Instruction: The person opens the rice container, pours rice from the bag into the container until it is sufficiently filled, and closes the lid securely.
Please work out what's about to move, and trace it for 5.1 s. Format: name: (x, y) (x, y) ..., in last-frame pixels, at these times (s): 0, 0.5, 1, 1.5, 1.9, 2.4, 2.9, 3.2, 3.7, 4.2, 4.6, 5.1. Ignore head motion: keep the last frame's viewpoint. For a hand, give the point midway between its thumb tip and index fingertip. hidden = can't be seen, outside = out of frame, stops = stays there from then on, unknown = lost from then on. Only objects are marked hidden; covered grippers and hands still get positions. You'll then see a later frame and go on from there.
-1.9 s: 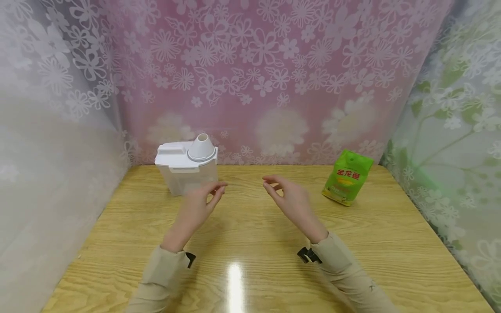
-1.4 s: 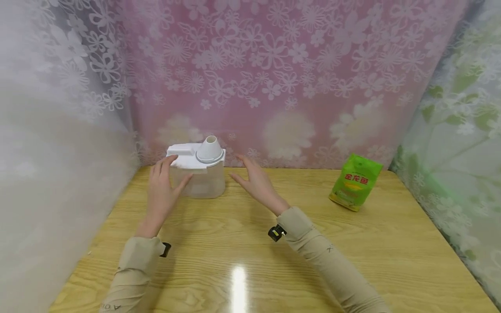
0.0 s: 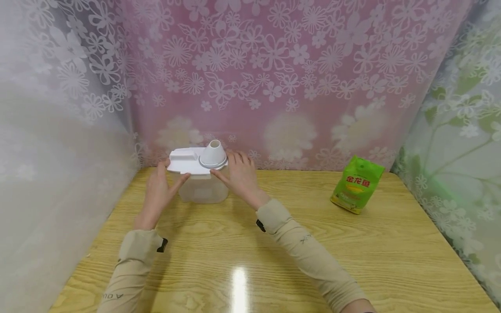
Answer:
clear plastic rice container with white lid: (200, 174) (204, 176) (210, 179) (217, 181) (222, 183) (229, 186) (237, 188) (240, 190) (245, 192) (250, 194) (254, 194) (262, 197)
left hand: (185, 168) (189, 171) (194, 174) (201, 176) (206, 178) (213, 180) (219, 182) (223, 184) (228, 185) (233, 187) (237, 187) (245, 191)
right hand: (225, 161) (229, 163) (235, 167) (242, 170) (248, 173) (257, 175) (264, 176) (268, 178) (274, 180) (279, 182) (283, 183) (292, 186)

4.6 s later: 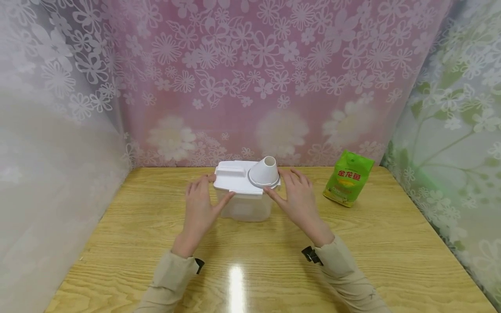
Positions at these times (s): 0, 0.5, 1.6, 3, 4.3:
clear plastic rice container with white lid: (247, 191) (255, 194) (262, 199) stops
left hand: (230, 185) (238, 188) (246, 194) (238, 178) (236, 184)
right hand: (276, 180) (285, 182) (292, 184) stops

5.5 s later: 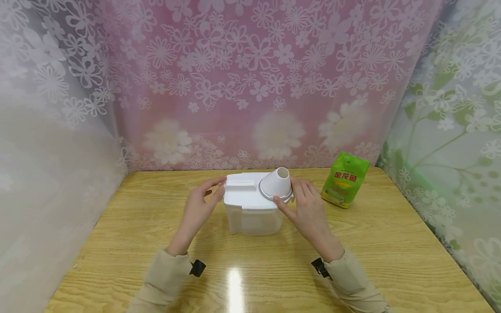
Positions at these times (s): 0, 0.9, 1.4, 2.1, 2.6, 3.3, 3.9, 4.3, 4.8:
left hand: (231, 182) (264, 193) stops
right hand: (285, 188) (285, 188) (288, 187) (298, 185) (298, 188) (297, 188) (298, 187) (299, 184) (289, 190)

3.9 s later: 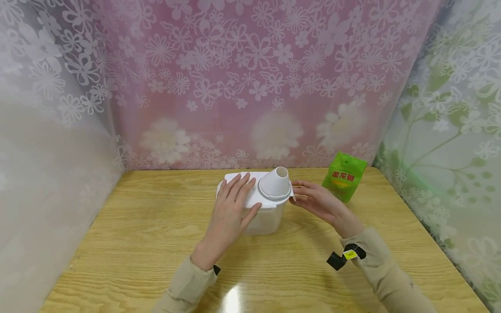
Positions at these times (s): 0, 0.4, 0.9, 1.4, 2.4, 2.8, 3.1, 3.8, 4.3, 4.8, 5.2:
left hand: (263, 192) (262, 192) (242, 179) (239, 184) (247, 205) (245, 192) (248, 191) (250, 199) (250, 200) (251, 199) (243, 191)
right hand: (297, 187) (298, 184) (288, 189) (288, 187) (289, 172) (290, 184) (284, 195) (284, 191) (273, 194) (266, 201) (267, 201)

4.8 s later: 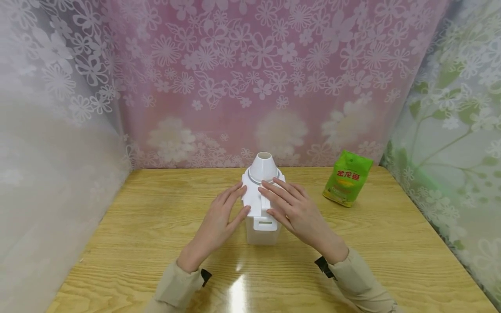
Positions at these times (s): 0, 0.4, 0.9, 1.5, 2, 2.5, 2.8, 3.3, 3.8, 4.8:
left hand: (253, 198) (245, 190) (243, 187) (249, 188) (249, 188) (250, 189) (250, 189) (247, 189) (245, 189) (259, 198)

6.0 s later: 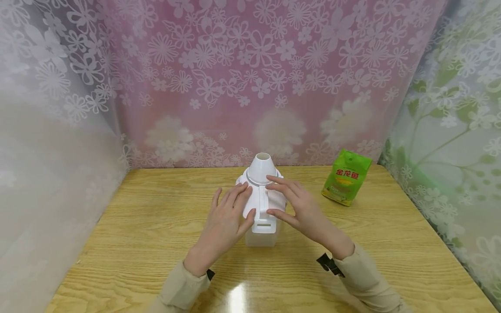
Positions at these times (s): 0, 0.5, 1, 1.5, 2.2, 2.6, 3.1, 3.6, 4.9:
right hand: (272, 198) (294, 180) (289, 187) (286, 192) (287, 190) (286, 190) (285, 190) (284, 189) (281, 199)

